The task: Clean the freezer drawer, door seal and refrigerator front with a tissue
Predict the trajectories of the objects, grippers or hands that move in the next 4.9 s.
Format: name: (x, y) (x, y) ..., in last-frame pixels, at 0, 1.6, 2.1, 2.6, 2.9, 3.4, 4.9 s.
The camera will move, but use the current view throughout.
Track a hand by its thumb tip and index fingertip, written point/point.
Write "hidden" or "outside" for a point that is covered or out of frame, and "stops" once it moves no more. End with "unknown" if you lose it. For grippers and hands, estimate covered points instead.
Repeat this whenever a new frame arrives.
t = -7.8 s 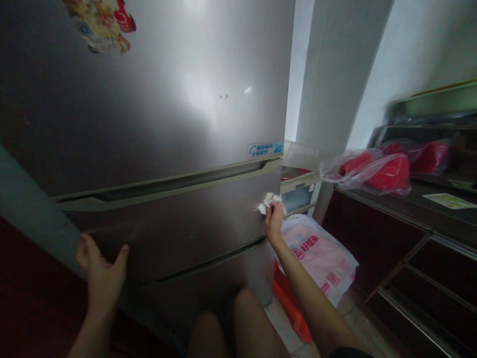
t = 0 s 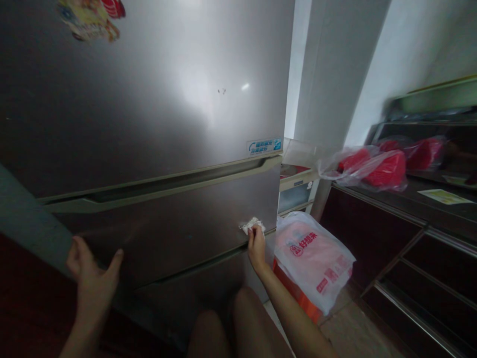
crumpled white tissue: (252, 225) (236, 200) (233, 215) (232, 237) (215, 199) (213, 223) (199, 218)
right hand: (250, 229)/(248, 230) (234, 205)/(231, 205) (230, 224)/(225, 223) (229, 241)/(226, 242) (216, 202)/(214, 205) (213, 229)/(208, 229) (208, 223)/(198, 217)

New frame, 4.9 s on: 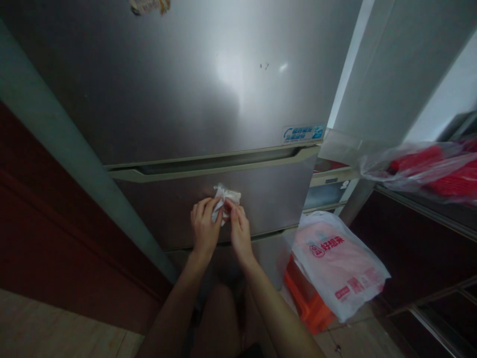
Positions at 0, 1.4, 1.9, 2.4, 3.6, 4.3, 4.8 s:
crumpled white tissue: (225, 201) (209, 194) (209, 186) (212, 183) (229, 225) (221, 201) (236, 226)
left hand: (221, 208)/(220, 199) (204, 197)/(206, 195) (205, 187)/(206, 187) (214, 184)/(211, 182) (224, 227)/(227, 226) (214, 207)/(219, 206) (231, 229)/(232, 230)
right hand: (234, 208)/(224, 200) (233, 280)/(222, 289) (238, 284)/(229, 293) (237, 287)/(228, 297) (236, 304)/(230, 319) stops

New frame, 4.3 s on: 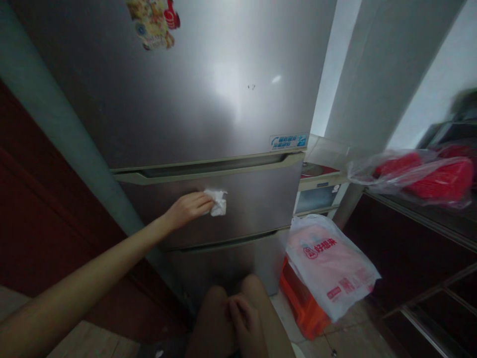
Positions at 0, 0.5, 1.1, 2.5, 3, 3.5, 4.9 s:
crumpled white tissue: (216, 202) (231, 226) (207, 201) (206, 203) (210, 242) (187, 193) (189, 247)
left hand: (209, 207)/(214, 206) (225, 228)/(226, 230) (201, 208)/(205, 209) (200, 210)/(204, 210) (205, 242)/(208, 243) (183, 198)/(186, 197) (184, 248)/(189, 249)
right hand: (229, 299)/(222, 312) (228, 299)/(220, 310) (265, 204)/(262, 193) stops

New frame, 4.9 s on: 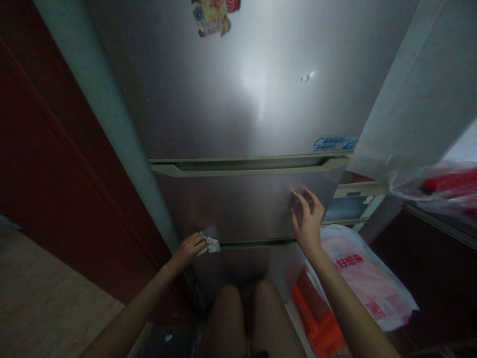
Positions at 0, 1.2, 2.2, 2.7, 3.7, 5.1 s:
crumpled white tissue: (210, 244) (186, 238) (184, 241) (177, 191) (194, 214) (222, 196)
left hand: (206, 244)/(210, 246) (185, 235)/(185, 237) (184, 241)/(182, 242) (178, 194)/(175, 195) (192, 214)/(193, 216) (218, 199)/(221, 200)

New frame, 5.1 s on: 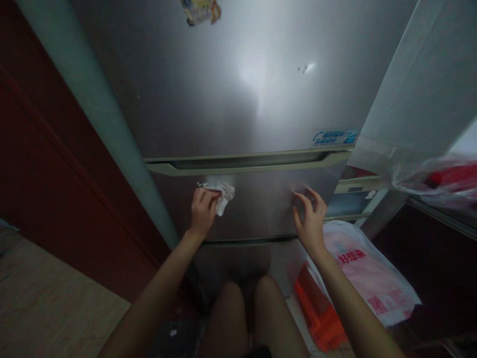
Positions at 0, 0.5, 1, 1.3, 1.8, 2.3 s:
crumpled white tissue: (220, 194) (234, 241) (233, 243) (234, 250) (251, 266) (276, 279)
left hand: (216, 197)/(219, 198) (227, 242)/(232, 244) (230, 242)/(231, 241) (236, 247)/(232, 244) (254, 259)/(248, 259) (268, 277)/(268, 274)
right hand: (297, 209)/(295, 194) (297, 215)/(293, 202) (287, 250)/(279, 242) (265, 279)/(255, 273) (273, 290)/(267, 283) (288, 275)/(285, 273)

